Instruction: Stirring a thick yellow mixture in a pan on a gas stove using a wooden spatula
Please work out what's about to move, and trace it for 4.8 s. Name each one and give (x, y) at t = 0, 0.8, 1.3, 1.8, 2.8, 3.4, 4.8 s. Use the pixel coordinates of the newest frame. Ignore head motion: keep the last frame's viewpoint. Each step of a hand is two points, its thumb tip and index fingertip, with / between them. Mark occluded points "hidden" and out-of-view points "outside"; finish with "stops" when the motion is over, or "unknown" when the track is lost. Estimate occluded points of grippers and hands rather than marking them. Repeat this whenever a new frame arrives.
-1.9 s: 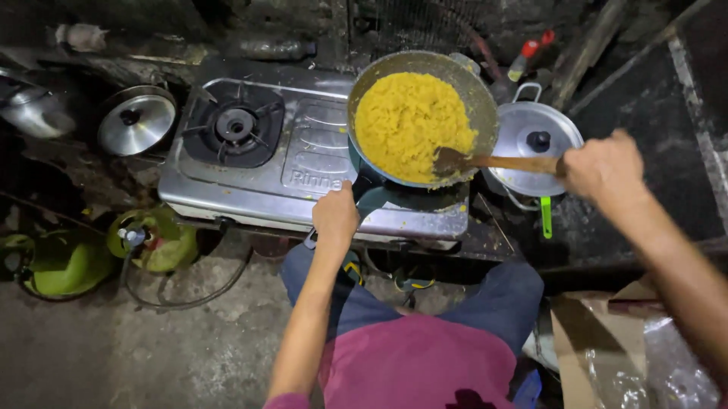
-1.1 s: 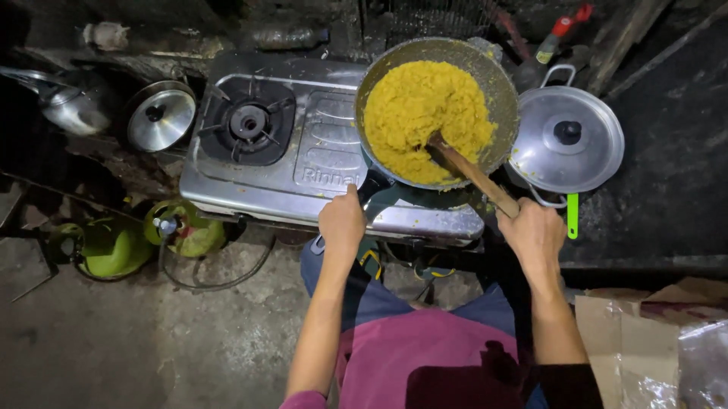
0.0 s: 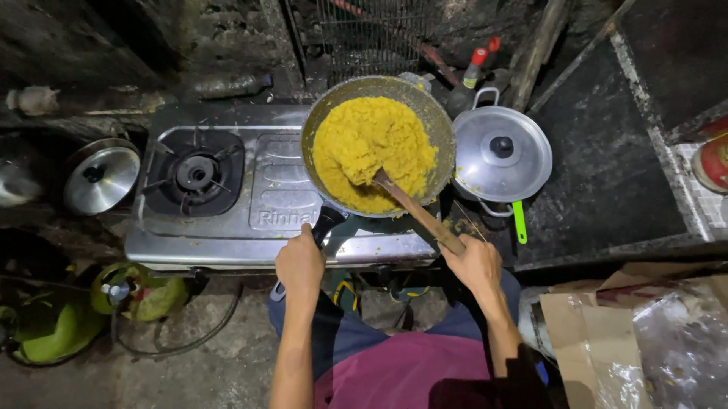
wooden spatula: (416, 210) (398, 201) (412, 206) (478, 174) (461, 142) (451, 153) (501, 130)
right hand: (446, 249)/(459, 258) (428, 250)/(440, 271) (429, 249)/(442, 274) (523, 223)/(545, 217) (496, 159)/(515, 148) (487, 163)/(506, 163) (579, 147)/(594, 139)

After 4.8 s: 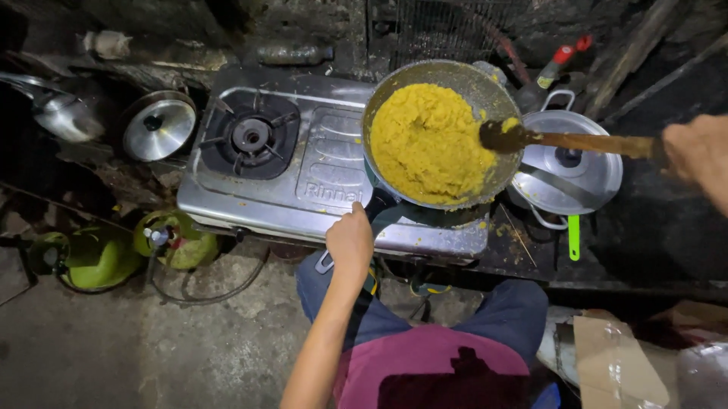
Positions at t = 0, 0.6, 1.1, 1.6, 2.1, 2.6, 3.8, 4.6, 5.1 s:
wooden spatula: (574, 141) (533, 186) (477, 197) (454, 186) (460, 205) (459, 206) (475, 181) (489, 223) (515, 196)
right hand: (663, 172)/(682, 166) (609, 205)/(611, 204) (505, 236)/(507, 243) (485, 244)/(478, 238) (497, 240)/(448, 236) (463, 272)/(520, 224) (497, 221)/(520, 186) (520, 257)/(551, 216) (552, 242)/(579, 210)

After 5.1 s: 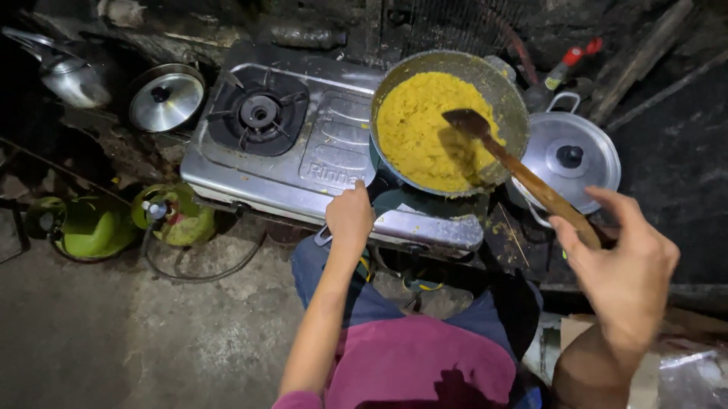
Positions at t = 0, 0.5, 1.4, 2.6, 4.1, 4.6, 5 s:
wooden spatula: (521, 174) (467, 175) (497, 193) (539, 175) (514, 208) (529, 194) (488, 179)
right hand: (553, 220)/(582, 190) (503, 217)/(519, 189) (545, 237)/(561, 219) (589, 232)/(615, 207) (569, 259)/(586, 241) (575, 252)/(577, 197) (502, 215)/(520, 179)

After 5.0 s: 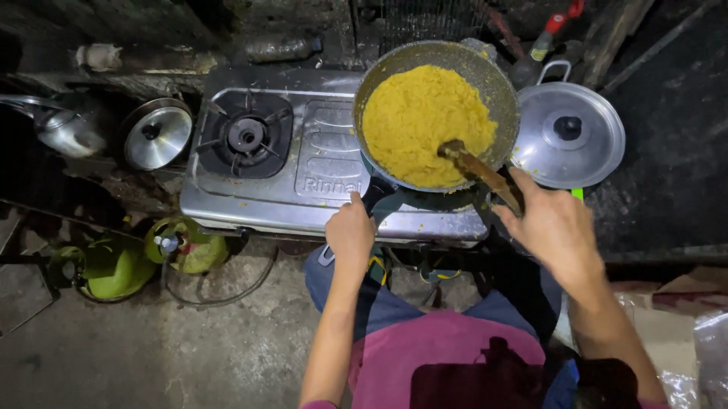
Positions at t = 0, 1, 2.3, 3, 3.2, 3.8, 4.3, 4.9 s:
wooden spatula: (481, 174) (495, 197) (436, 167) (501, 175) (514, 187) (487, 135) (534, 159) (498, 105)
left hand: (370, 220)/(353, 196) (363, 217)/(355, 203) (365, 220)/(353, 205) (362, 215)/(354, 205) (358, 214)/(355, 210) stops
right hand: (501, 209)/(514, 169) (537, 237)/(544, 195) (460, 199)/(470, 178) (554, 215)/(562, 177) (547, 220)/(574, 179) (504, 157)/(524, 136) (574, 189)/(593, 155) (550, 120)/(526, 112)

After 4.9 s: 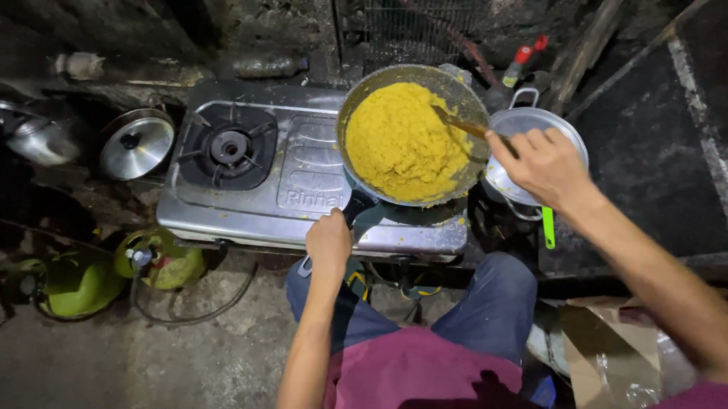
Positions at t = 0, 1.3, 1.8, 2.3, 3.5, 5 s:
wooden spatula: (469, 127) (470, 166) (470, 173) (470, 175) (461, 202) (512, 203)
left hand: (345, 233)/(336, 226) (344, 228)/(338, 222) (359, 240)/(347, 232) (363, 243)/(355, 234) (373, 244)/(351, 238) (347, 249)/(348, 236)
right hand: (515, 142)/(494, 134) (500, 204)/(524, 176) (497, 218)/(525, 186) (499, 221)/(524, 189) (493, 246)/(510, 215) (554, 248)/(576, 212)

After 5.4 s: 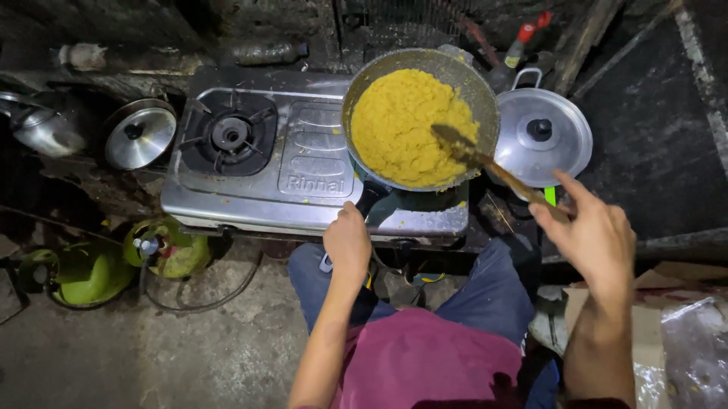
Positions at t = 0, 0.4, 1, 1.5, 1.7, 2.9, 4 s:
wooden spatula: (498, 173) (504, 177) (475, 173) (476, 165) (480, 165) (487, 153) (475, 179)
left hand: (351, 231)/(351, 217) (351, 226)/(350, 220) (367, 224)/(354, 223) (373, 222)/(354, 218) (374, 222)/(351, 214) (362, 229)/(350, 215) (373, 224)/(352, 217)
right hand: (535, 206)/(556, 171) (533, 223)/(584, 172) (477, 226)/(524, 185) (481, 207)/(511, 182) (493, 204)/(518, 182) (515, 197)/(529, 166) (493, 224)/(509, 190)

